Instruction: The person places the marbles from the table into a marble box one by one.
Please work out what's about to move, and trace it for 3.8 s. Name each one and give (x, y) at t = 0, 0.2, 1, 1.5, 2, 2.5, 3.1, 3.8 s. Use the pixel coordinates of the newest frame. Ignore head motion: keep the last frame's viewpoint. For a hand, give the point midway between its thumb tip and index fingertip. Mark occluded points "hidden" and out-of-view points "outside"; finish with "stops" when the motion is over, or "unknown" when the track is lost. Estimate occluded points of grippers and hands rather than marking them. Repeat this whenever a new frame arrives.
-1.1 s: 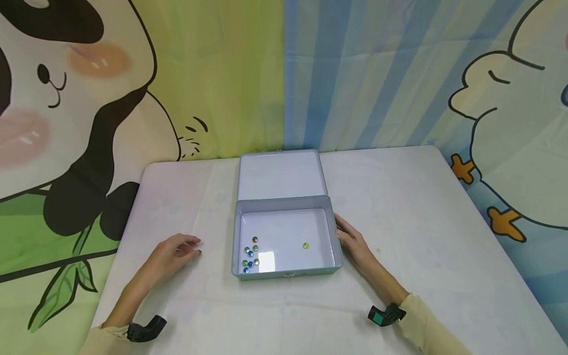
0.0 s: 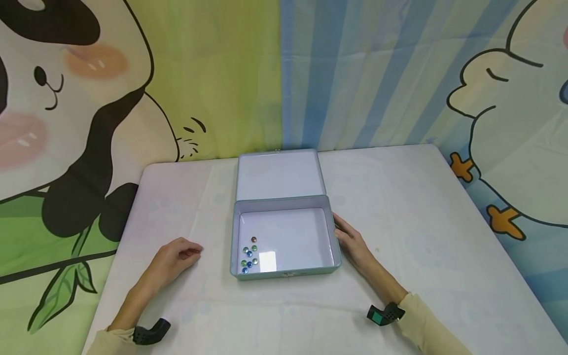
amber glass marble: hidden hidden hidden (302, 214) hidden hidden (319, 232) (319, 232)
left hand: (196, 256) (196, 256) (228, 233) (300, 217) (321, 228) (322, 230) (318, 220) (225, 215)

